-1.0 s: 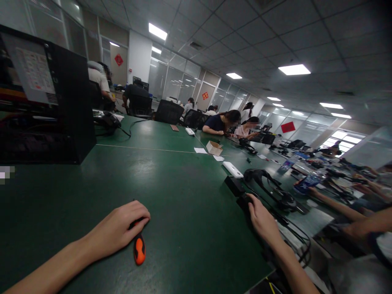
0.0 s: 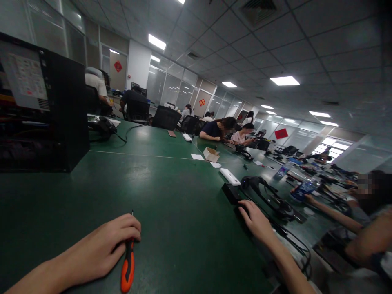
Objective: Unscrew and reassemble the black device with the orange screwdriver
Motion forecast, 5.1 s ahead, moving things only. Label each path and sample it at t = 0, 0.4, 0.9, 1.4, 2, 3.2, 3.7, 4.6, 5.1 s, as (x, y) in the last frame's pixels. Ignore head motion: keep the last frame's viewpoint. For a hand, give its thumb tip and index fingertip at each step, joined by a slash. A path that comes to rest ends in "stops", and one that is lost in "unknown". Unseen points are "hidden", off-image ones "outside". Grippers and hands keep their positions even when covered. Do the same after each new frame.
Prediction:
orange and black screwdriver: (129, 261) (146, 243) (148, 240) (148, 239) (147, 234) (165, 202) (178, 207) (156, 198) (153, 196)
black device with green circuit board: (232, 194) (232, 194) (232, 194) (232, 194) (231, 194) (137, 235) (139, 237) (135, 239) (136, 236)
flat black device cover: (232, 190) (232, 190) (232, 190) (232, 190) (232, 190) (138, 229) (139, 232) (134, 234) (136, 231)
left hand: (122, 240)/(138, 247) (129, 236)/(146, 235) (129, 236)/(144, 236) (128, 237)/(143, 237) (126, 236)/(144, 229) (140, 232)/(145, 214) (143, 240)/(149, 225) (137, 242)/(147, 224) (139, 239)/(145, 223)
right hand: (240, 208)/(237, 204) (237, 211)/(237, 203) (242, 208)/(240, 202) (242, 208)/(239, 206) (236, 199)/(237, 197) (174, 199)/(170, 200) (185, 199)/(182, 200) (151, 200)/(154, 203) (148, 200)/(141, 200)

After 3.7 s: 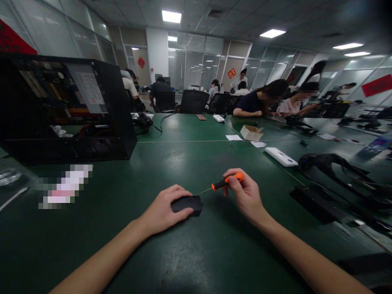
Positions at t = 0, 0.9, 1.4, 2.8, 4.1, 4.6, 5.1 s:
orange and black screwdriver: (220, 185) (199, 175) (196, 173) (187, 184) (185, 174) (182, 173) (171, 179)
left hand: (191, 210)/(194, 198) (187, 211)/(192, 197) (188, 209)/(191, 197) (190, 211)/(189, 197) (185, 199)/(188, 203) (184, 199)/(187, 202) (184, 206)/(185, 206)
right hand: (229, 177)/(224, 178) (195, 177)/(198, 179) (193, 176)/(186, 177) (173, 185)/(176, 178) (173, 160)/(182, 161) (173, 159)/(181, 162) (166, 181)/(158, 171)

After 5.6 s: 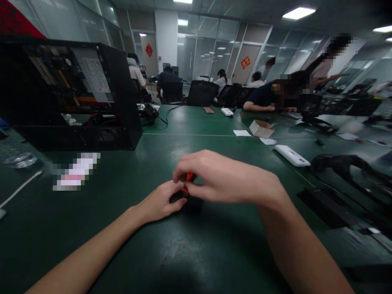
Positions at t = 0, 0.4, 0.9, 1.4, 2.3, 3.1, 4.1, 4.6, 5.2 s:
orange and black screwdriver: (188, 181) (198, 190) (203, 191) (212, 188) (224, 183) (220, 183) (228, 189) (224, 189) (213, 191)
black device with green circuit board: (189, 203) (180, 203) (181, 202) (177, 204) (185, 200) (187, 201) (186, 200) (186, 201) (185, 195)
flat black device cover: (187, 198) (178, 201) (179, 200) (176, 202) (185, 198) (186, 198) (185, 197) (185, 198) (184, 191)
left hand: (186, 199)/(186, 196) (184, 202)/(186, 199) (187, 199)/(187, 203) (188, 199)/(188, 201) (194, 206)/(194, 193) (194, 207)/(194, 193) (195, 206)/(193, 192) (195, 207)/(192, 192) (189, 201)/(189, 184)
right hand: (185, 184)/(179, 186) (189, 195)/(177, 191) (196, 193)/(200, 204) (198, 204)/(198, 212) (223, 187)/(216, 191) (218, 187)/(212, 189) (226, 193)/(221, 189) (215, 196)/(218, 192) (205, 197)/(208, 195)

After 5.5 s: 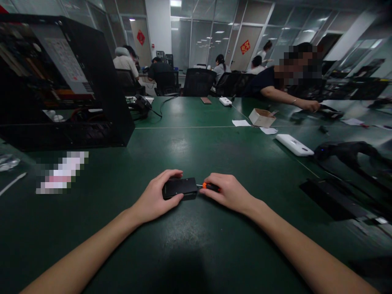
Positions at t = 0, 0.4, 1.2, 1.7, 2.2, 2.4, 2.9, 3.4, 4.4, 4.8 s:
orange and black screwdriver: (208, 186) (202, 192) (218, 177) (205, 196) (181, 233) stops
black device with green circuit board: (181, 191) (181, 187) (177, 187) (176, 187) (198, 165) (244, 145) (282, 159) stops
flat black device cover: (181, 186) (180, 184) (171, 174) (158, 175) (153, 177) (150, 173) (184, 188) (185, 202) (282, 157) (276, 151)
left hand: (182, 194)/(184, 175) (183, 192)/(181, 179) (172, 177)/(174, 172) (159, 175)/(160, 172) (153, 172)/(150, 174) (149, 166)/(147, 169) (176, 189)/(177, 184) (181, 205)/(186, 193) (182, 209)/(187, 204) (181, 208)/(186, 204)
right hand: (202, 192)/(205, 189) (198, 199)/(203, 194) (212, 182)/(215, 180) (189, 192)/(187, 167) (202, 172)/(200, 157) (246, 151)/(247, 141) (252, 153)/(251, 146) (190, 198)/(181, 209) (287, 156)/(285, 153) (270, 146)/(273, 141)

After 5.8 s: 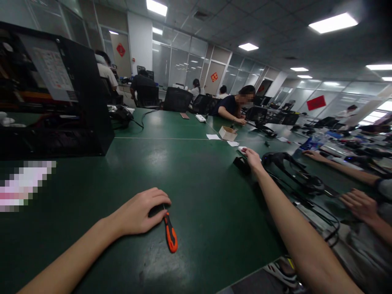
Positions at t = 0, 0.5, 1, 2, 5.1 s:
orange and black screwdriver: (170, 230) (176, 223) (175, 166) (201, 176) (217, 193)
black box device: (265, 198) (268, 189) (189, 184) (172, 193) (170, 184)
left hand: (164, 210)/(172, 207) (167, 212)/(174, 210) (165, 174)/(163, 170) (181, 203)/(178, 178) (234, 151)/(235, 157)
right hand: (238, 149)/(240, 147) (265, 189)/(270, 184) (186, 194)/(190, 186) (206, 161)/(199, 170) (203, 163)/(196, 178)

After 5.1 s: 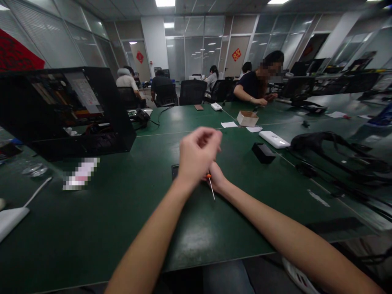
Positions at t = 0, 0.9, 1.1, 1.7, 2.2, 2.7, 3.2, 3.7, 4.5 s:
orange and black screwdriver: (209, 177) (183, 153) (185, 151) (188, 152) (191, 151) (192, 152) (185, 162) (180, 153) (181, 156)
left hand: (220, 136)/(223, 142) (187, 186)/(185, 169) (187, 186)/(185, 168) (187, 186)/(186, 168) (186, 188)/(185, 168) (184, 188)/(184, 168) (184, 188)/(181, 165) stops
right hand: (204, 151)/(200, 166) (174, 159)/(180, 158) (178, 156)/(183, 155) (181, 152)/(186, 152) (185, 150)/(190, 151) (185, 149)/(191, 150) (184, 166)/(182, 168) (178, 152)/(172, 152) (179, 154)/(173, 153)

